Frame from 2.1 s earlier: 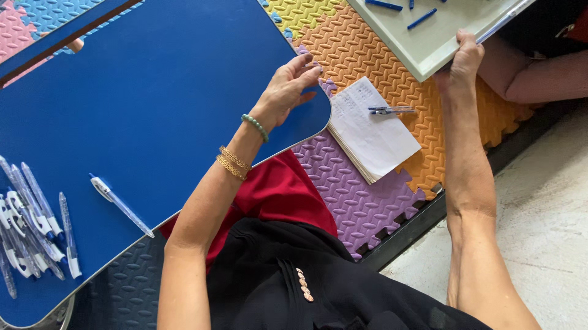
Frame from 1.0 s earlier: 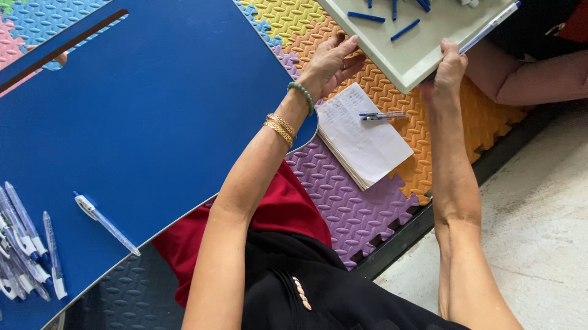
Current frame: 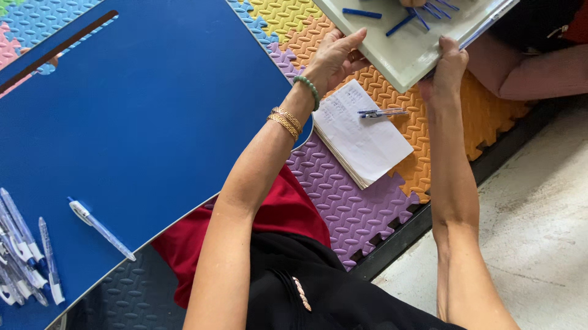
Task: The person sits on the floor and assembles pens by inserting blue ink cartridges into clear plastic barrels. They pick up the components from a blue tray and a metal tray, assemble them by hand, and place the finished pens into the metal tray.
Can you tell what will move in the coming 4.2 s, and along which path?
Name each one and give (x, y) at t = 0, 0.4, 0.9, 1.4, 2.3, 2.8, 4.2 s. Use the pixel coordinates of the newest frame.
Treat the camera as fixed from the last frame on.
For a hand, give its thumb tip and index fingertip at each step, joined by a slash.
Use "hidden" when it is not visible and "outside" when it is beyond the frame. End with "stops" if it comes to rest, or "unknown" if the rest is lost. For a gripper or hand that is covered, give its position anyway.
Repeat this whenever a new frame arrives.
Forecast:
beige plastic tray: (413, 32) (412, 17) (415, 8) (414, 11) (415, 13) (370, 2) outside
clear pen with white clip: (102, 229) (102, 229) (102, 229) (102, 229) (102, 229) (57, 212) (69, 203)
left hand: (365, 31)/(361, 28) (368, 26)/(359, 28) (370, 27)/(361, 30) (369, 30)/(361, 35) (280, 71)/(267, 58) (70, 227)/(56, 203) (77, 204)/(64, 192)
right hand: (441, 37)/(441, 35) (440, 36)/(439, 35) (443, 37)/(443, 35) (442, 40)/(448, 43) (428, 38)/(424, 23) (429, 33)/(414, 14) (436, 29)/(431, 21)

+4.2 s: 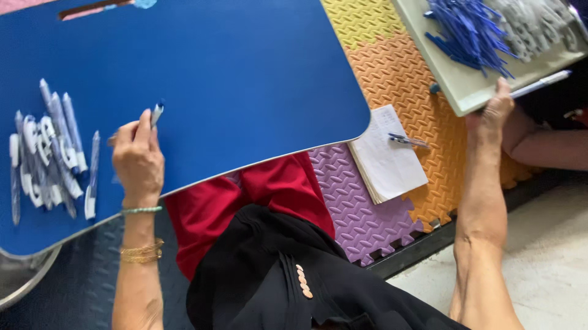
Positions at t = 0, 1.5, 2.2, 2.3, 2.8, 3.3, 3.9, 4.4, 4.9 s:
beige plastic tray: (492, 44) (473, 28) (465, 36) (464, 37) (471, 48) (481, 59) (479, 58) (486, 57) (476, 65)
clear pen with white clip and blue button: (538, 85) (526, 91) (518, 92) (518, 92) (520, 92) (526, 90) (515, 99) (536, 96) (533, 92)
clear pen with white clip: (153, 121) (178, 155) (188, 130) (188, 131) (196, 116) (165, 123) stops
left hand: (151, 126)/(147, 111) (170, 103)/(177, 101) (182, 97)/(205, 94) (189, 97)/(201, 86) (204, 97)/(196, 74) (199, 99)/(175, 70) (437, 44)/(430, 49) (432, 70)/(424, 65) (414, 76)/(404, 70)
right hand: (500, 74)/(495, 67) (495, 81)/(494, 69) (495, 80)/(496, 62) (495, 80)/(494, 65) (495, 80)/(496, 65) (495, 82)/(491, 76) (502, 83)/(486, 66) (489, 92)/(485, 87) (481, 93)/(481, 104)

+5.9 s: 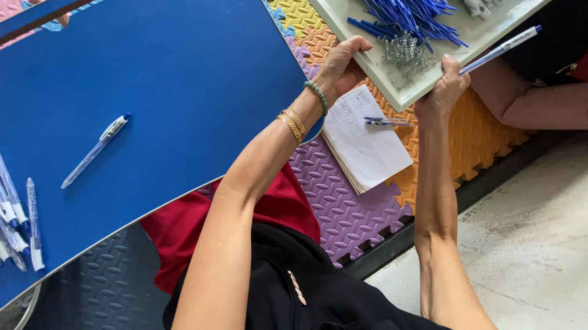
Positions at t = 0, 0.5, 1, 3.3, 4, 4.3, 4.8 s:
beige plastic tray: (425, 33) (422, 35) (413, 26) hidden hidden hidden hidden
clear pen with white clip and blue button: (500, 50) (497, 49) (492, 37) (136, 57) (151, 87) (122, 140) (150, 160)
clear pen with white clip: (96, 151) (96, 151) (96, 151) (96, 151) (96, 151) (96, 151) (129, 160)
left hand: (370, 47)/(358, 45) (366, 46)/(353, 44) (353, 40)/(340, 39) unknown
right hand: (447, 57)/(450, 64) (443, 55)/(451, 64) (435, 47)/(444, 56) (113, 74)/(129, 71) (129, 97)/(135, 85) (122, 146)/(106, 133) (148, 148)/(144, 144)

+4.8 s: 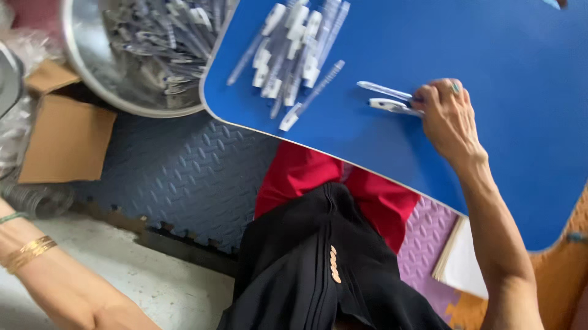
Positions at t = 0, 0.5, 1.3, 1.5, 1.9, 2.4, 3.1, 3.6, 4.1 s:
clear pen with white clip and blue button: (404, 109) (446, 111) (542, 114) (543, 126) outside (549, 181) (558, 176) (532, 167) (543, 178)
clear pen with white clip: (393, 93) (415, 104) (459, 126) (481, 135) (450, 138) (451, 156) (421, 139) (429, 148) (430, 154)
rectangular steel tray: (163, 103) (370, 66) (460, 140) stops
right hand: (419, 102)/(419, 95) outside (501, 123)/(498, 119) (512, 119)/(504, 115) outside/(566, 163) (503, 147)/(509, 153) (511, 137)/(520, 140) (478, 139)/(484, 143) (484, 144)/(494, 152)

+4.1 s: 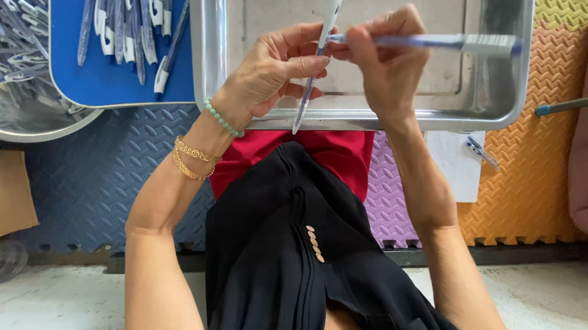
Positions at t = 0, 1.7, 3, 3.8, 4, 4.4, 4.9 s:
clear pen with white clip and blue button: (424, 42) (437, 32) hidden (465, 27) (443, 44) (463, 74) (459, 68)
clear pen with white clip: (315, 66) outside hidden hidden hidden (307, 71) (289, 106)
rectangular steel tray: (362, 50) (362, 50) (362, 50) (362, 50) (362, 50) (361, 50) (359, 22)
clear pen with white clip: (168, 16) (168, 16) (168, 16) (168, 16) (168, 16) (168, 16) outside
short dark blue pen plunger: hidden (493, 14) (454, 34) (456, 35) (443, 66) (443, 103) (443, 103)
left hand: (326, 63)/(335, 31) outside/(329, 11) (367, 16)/(349, 22) (327, 14)/(315, 11) (353, 13)/(339, 14) (302, 83)/(295, 84) outside
right hand: (352, 28)/(368, 34) (407, 30)/(403, 26) (454, 14)/(461, 18) (465, 36)/(470, 35) (461, 63)/(460, 64) (459, 92)/(453, 82) (455, 87)/(462, 94)

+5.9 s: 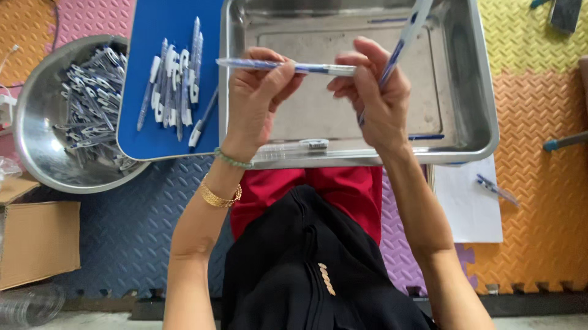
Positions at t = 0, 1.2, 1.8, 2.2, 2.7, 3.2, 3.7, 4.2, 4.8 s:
clear pen with white clip and blue button: (397, 53) (397, 92) (361, 145) (405, 53) (463, 62) (425, 59) (392, 49) (456, 76) (392, 77)
clear pen with white clip: (289, 67) (315, 99) (314, 100) (316, 114) (301, 115) (319, 108) (314, 91) (302, 102) (287, 74)
thin blue ink refill: (390, 20) (390, 20) (390, 20) (390, 20) (366, 67) (382, 74) (384, 62) (387, 50) (387, 50)
short dark blue pen plunger: hidden (328, 47) (335, 47) (352, 72) (447, 57) (407, 90) (415, 107) (421, 121) (386, 98)
left hand: (289, 68)/(280, 62) (318, 106)/(330, 82) (319, 105)/(329, 82) (320, 111)/(337, 91) (316, 109)/(331, 92) (331, 103)/(348, 92) (326, 86)/(338, 79) (309, 106)/(321, 99) (305, 81)/(305, 76)
right hand: (361, 70)/(355, 49) (339, 85)/(346, 84) (326, 104)/(332, 108) (361, 70)/(351, 64) (477, 34)/(454, 53) (410, 62)/(399, 63) (438, 54)/(433, 69) (455, 91)/(456, 105) (399, 92)/(395, 85)

